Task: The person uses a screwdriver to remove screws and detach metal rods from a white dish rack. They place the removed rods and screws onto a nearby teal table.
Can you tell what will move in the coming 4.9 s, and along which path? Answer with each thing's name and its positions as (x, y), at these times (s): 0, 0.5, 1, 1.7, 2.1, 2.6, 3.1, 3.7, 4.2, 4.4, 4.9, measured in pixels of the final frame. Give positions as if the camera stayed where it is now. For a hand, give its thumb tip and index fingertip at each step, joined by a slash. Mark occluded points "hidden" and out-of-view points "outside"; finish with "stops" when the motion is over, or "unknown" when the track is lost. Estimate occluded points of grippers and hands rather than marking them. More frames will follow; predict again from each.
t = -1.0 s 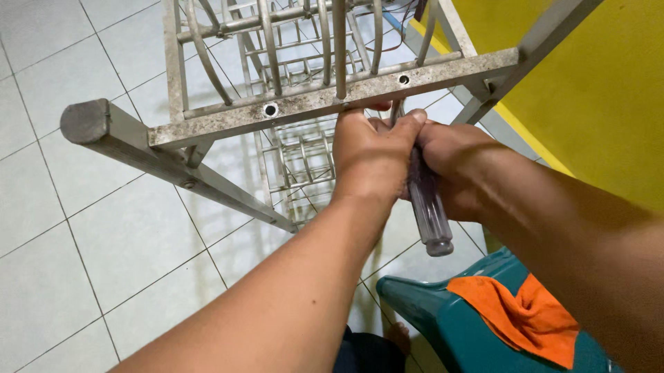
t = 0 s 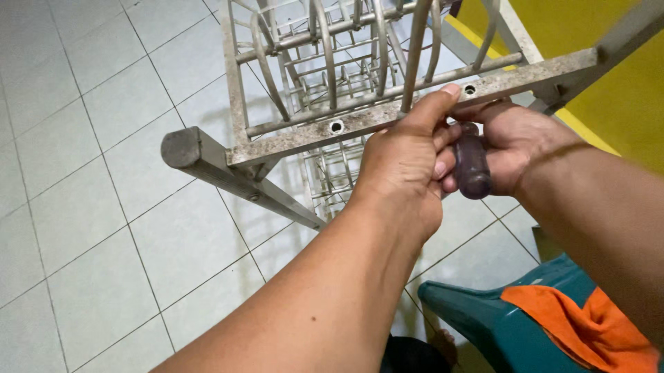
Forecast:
screwdriver with clear handle and red collar: (469, 153) (469, 153) (468, 158) (469, 163) (479, 171) (509, 199) (598, 274) outside outside outside outside
small silver screw: hidden hidden hidden hidden hidden (494, 164) hidden hidden (660, 362) (648, 359) hidden
left hand: (453, 91)/(454, 110) (455, 93)/(463, 114) (453, 93)/(457, 107) (449, 92)/(456, 116) (457, 101)/(465, 122) (488, 153)/(493, 153) (528, 223)/(486, 184) outside/(608, 273) (637, 325)/(634, 337) (635, 324)/(622, 338) (658, 329)/(637, 336)
right hand: (451, 101)/(438, 119) (465, 113)/(445, 132) (453, 116)/(441, 132) (456, 116)/(448, 125) (461, 121)/(449, 132) (488, 143)/(481, 161) (555, 222)/(539, 226) outside outside/(662, 361) (662, 364)/(651, 358) outside/(659, 355)

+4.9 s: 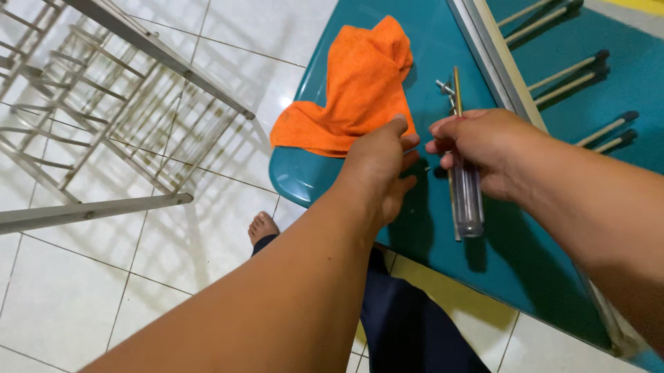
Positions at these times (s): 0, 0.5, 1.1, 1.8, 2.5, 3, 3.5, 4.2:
screwdriver with clear handle and red collar: (463, 161) (296, 135) (128, 35) (96, 20) outside outside (90, 34) (118, 23)
left hand: (398, 116)/(407, 126) (226, 26)/(257, 43) outside outside outside outside outside outside
right hand: (434, 130)/(429, 132) (248, 94)/(247, 118) outside/(104, 18) outside/(72, 12) outside/(113, 26) (45, 2)/outside (53, 6)/(101, 64) (110, 17)/(164, 60)

